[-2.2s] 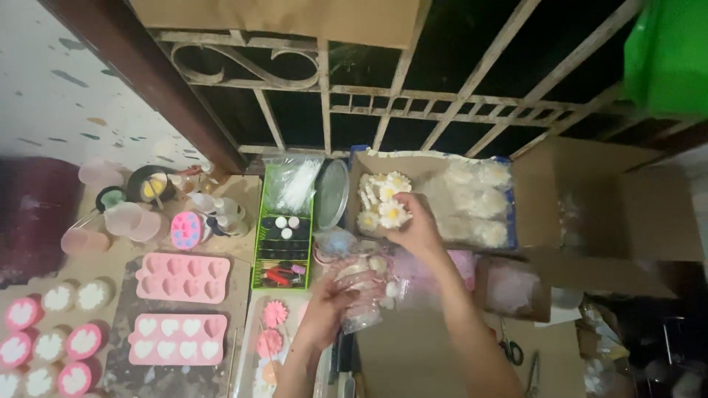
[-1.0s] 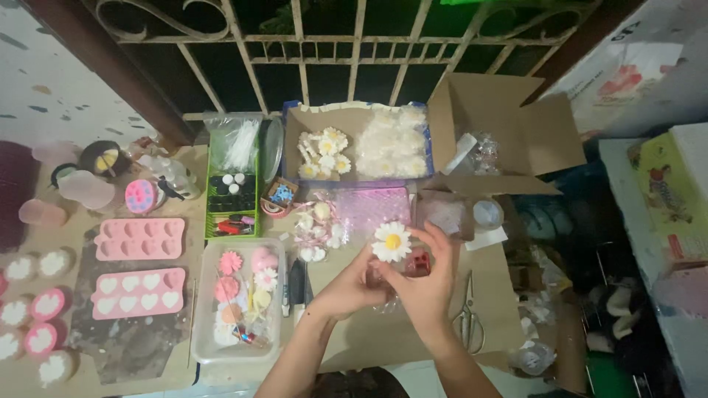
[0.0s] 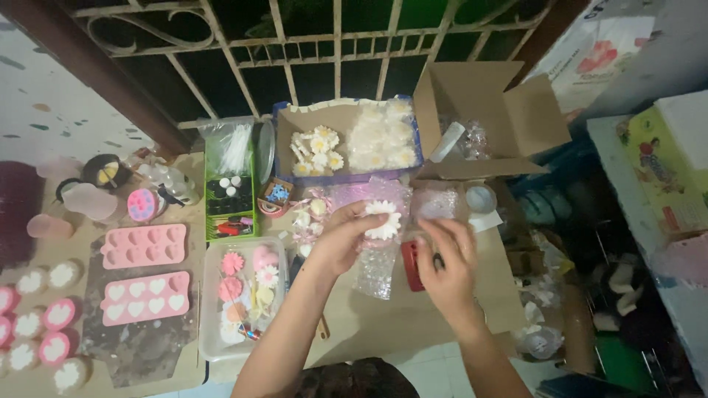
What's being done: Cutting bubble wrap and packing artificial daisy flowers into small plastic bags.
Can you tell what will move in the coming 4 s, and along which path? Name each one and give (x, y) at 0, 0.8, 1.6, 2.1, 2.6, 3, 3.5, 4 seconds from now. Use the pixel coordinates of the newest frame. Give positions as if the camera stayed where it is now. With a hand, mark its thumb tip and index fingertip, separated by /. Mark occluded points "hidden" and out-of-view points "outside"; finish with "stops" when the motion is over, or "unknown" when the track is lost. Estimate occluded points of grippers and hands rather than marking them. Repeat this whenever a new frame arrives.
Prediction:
white daisy with yellow center: (382, 220) (413, 246) (411, 263) (406, 275) (416, 276) (403, 243) (425, 243) (426, 239)
clear bubble wrap piece: (379, 245) (416, 237) (411, 249) (406, 270) (416, 276) (403, 243) (425, 243) (426, 239)
left hand: (383, 218)/(388, 206) (409, 254)/(419, 232) (411, 263)/(413, 247) (407, 269)/(412, 256) (402, 261)/(416, 257) (406, 253)/(399, 235) (424, 249)/(417, 235) (425, 244)/(419, 231)
right hand: (416, 243)/(421, 220) (419, 247)/(424, 237) (424, 253)/(446, 228) (426, 275)/(423, 268) (440, 299)/(426, 282) (439, 280)/(437, 282) (427, 290)/(421, 290) (420, 311)/(418, 311)

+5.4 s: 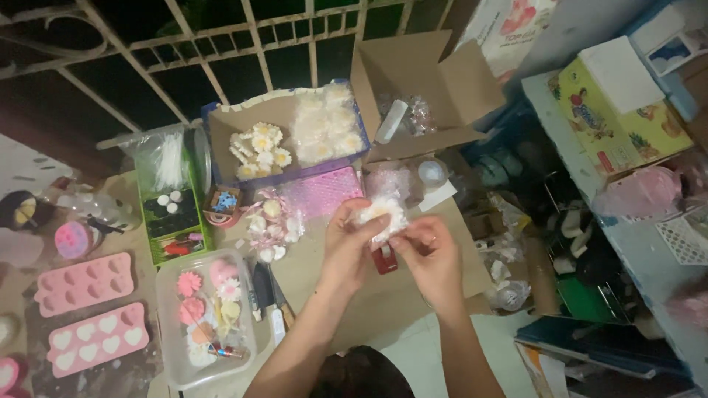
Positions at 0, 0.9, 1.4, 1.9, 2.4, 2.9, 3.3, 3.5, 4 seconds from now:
white daisy with yellow center: (382, 218) (319, 284) (310, 283) stops
clear bubble wrap piece: (382, 218) (319, 284) (310, 283) stops
white daisy with yellow center: hidden hidden hidden hidden hidden (278, 137) (276, 135) (275, 125) (278, 164)
clear bubble wrap piece: hidden (330, 250) (326, 239) (303, 253) (282, 241) (249, 233) (242, 197) (235, 193) (260, 203)
left hand: (383, 220)/(369, 203) (326, 292)/(311, 272) (286, 262)/(279, 260) (297, 237)/(304, 226) (281, 234)/(293, 232) (236, 233)/(234, 205) (231, 212)/(230, 184) (216, 196)/(222, 175) (253, 212)/(245, 172)
right hand: (395, 239)/(407, 230) (337, 254)/(339, 253) (333, 241)/(332, 242) (320, 246)/(321, 243) (279, 210)/(274, 209) (272, 149)/(283, 134) (272, 145)/(280, 129) (269, 132)/(275, 123) (295, 163)/(286, 156)

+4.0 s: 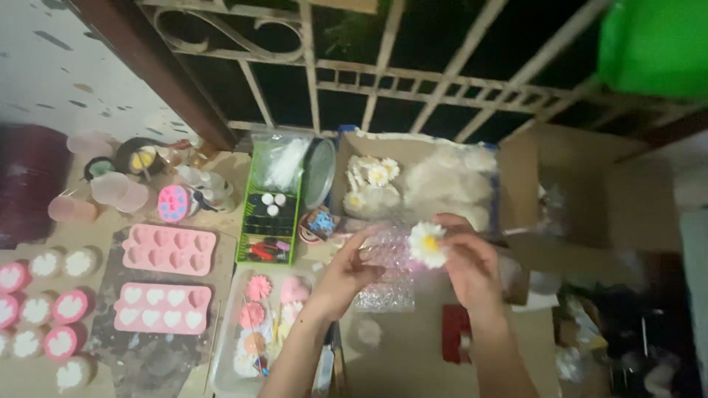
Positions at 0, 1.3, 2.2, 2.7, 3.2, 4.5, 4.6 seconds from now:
white daisy with yellow center: (428, 244) (444, 349) (452, 357) (456, 381) (441, 381) (452, 384) (449, 380)
clear bubble wrap piece: (386, 269) (431, 381) (446, 377) (455, 381) (446, 365) (455, 376) (452, 373)
left hand: (378, 278)/(383, 229) (420, 389)/(441, 330) (447, 363)/(453, 343) (434, 388)/(452, 361) (445, 384)/(452, 360) (445, 357)/(450, 350) (443, 354)/(450, 344)
right hand: (448, 253)/(443, 244) (463, 354)/(465, 348) outside (468, 393)/(480, 390) (469, 369)/(488, 345) (490, 375)/(494, 365) (479, 376)/(482, 365)

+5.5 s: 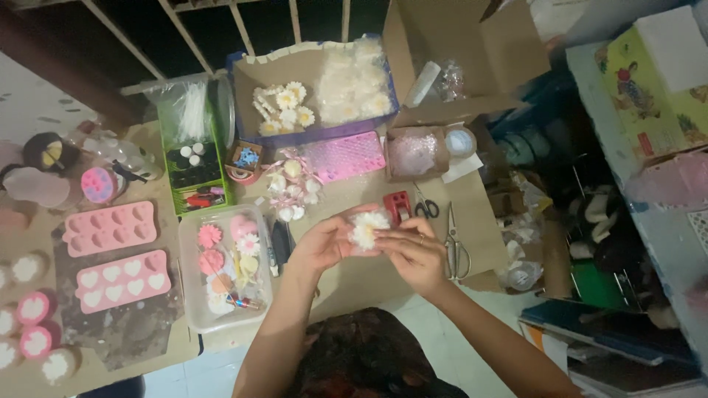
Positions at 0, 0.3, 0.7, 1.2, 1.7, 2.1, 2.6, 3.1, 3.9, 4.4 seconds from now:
white daisy with yellow center: (368, 230) (371, 226) (361, 223) (379, 214) (397, 197) (411, 184) (480, 195) (501, 211) (473, 243) (368, 212)
clear bubble wrap piece: (368, 230) (371, 226) (361, 223) (379, 214) (397, 197) (411, 184) (480, 195) (501, 211) (473, 243) (368, 212)
left hand: (349, 228)/(376, 208) (351, 219)/(377, 206) (356, 233)/(360, 207) (378, 225)/(377, 199) (395, 199)/(395, 184) (410, 197)/(407, 174) (466, 223)/(479, 174) (494, 244)/(509, 186) (471, 236)/(482, 215) (379, 220)/(348, 185)
right hand: (383, 245)/(379, 244) (391, 247)/(381, 238) (427, 227)/(427, 218) (400, 225)/(399, 225) (419, 247)/(412, 235) (402, 254)/(400, 256) (495, 237)/(498, 241) (494, 233)/(494, 241) (469, 248)/(487, 241) (382, 234)/(362, 186)

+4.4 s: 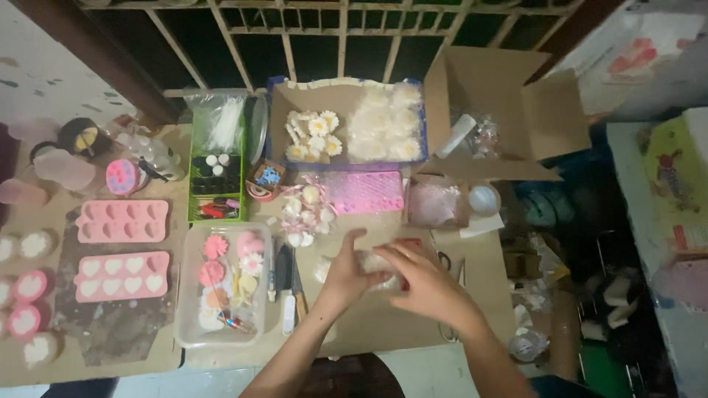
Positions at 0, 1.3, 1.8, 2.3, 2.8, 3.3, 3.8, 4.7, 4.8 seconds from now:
white daisy with yellow center: (379, 272) (333, 278) (325, 282) (324, 277) (316, 266) stops
clear bubble wrap piece: (379, 272) (333, 278) (325, 282) (324, 277) (316, 266) stops
white daisy with yellow center: (332, 146) (332, 146) (332, 146) (332, 146) (332, 146) (332, 146) (332, 146) (347, 133) (342, 127)
clear bubble wrap piece: hidden hidden hidden (359, 232) (362, 230) (306, 234) (324, 243) (292, 204) (291, 194)
left hand: (388, 277)/(363, 232) (328, 291)/(337, 270) (321, 289)/(329, 269) (324, 276)/(323, 266) (314, 223)/(329, 222) (248, 205)/(291, 209) (322, 252)/(325, 243) (285, 209)/(290, 194) (289, 194)/(291, 170)
right hand: (390, 299)/(378, 246) (406, 258)/(409, 248) (378, 257)/(375, 250) (359, 237)/(359, 228) (376, 213)/(371, 208) (340, 232)/(333, 229) (322, 231)/(315, 224) (349, 136)/(356, 134) (352, 130)/(358, 129)

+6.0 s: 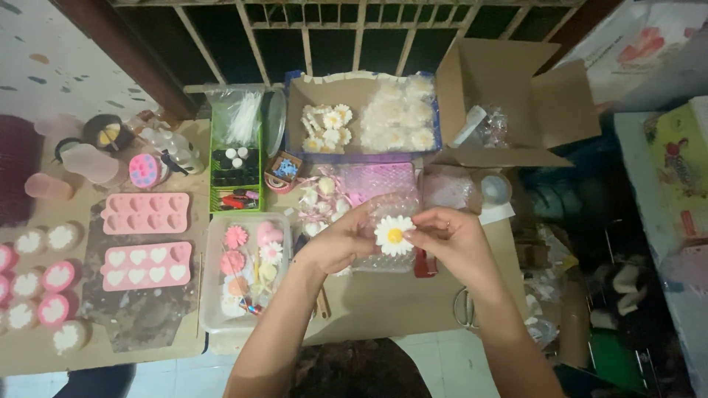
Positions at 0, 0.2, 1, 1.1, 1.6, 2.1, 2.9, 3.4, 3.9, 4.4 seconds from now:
white daisy with yellow center: (395, 234) (397, 232) (420, 242) (419, 243) (420, 251) (414, 261) (421, 269) (434, 279) (399, 236) (416, 220)
clear bubble wrap piece: (389, 234) (391, 240) (415, 240) (415, 241) (421, 239) (420, 249) (418, 268) (430, 278) (397, 235) (415, 220)
left hand: (378, 253)/(403, 198) (383, 246)/(405, 206) (409, 256)/(426, 224) (413, 257)/(428, 226) (417, 258)/(429, 232) (408, 253)/(417, 246) (406, 251)/(429, 251) (404, 261)/(416, 251) (388, 234)/(390, 227) (407, 217)/(413, 213)
right hand: (410, 236)/(412, 227) (411, 234)/(418, 222) (430, 248)/(436, 241) (432, 246)/(437, 241) (431, 248)/(455, 238) (433, 239)/(452, 208) (441, 296)/(433, 288) (448, 281)/(444, 266) (430, 252)/(428, 250) (420, 257)/(415, 260)

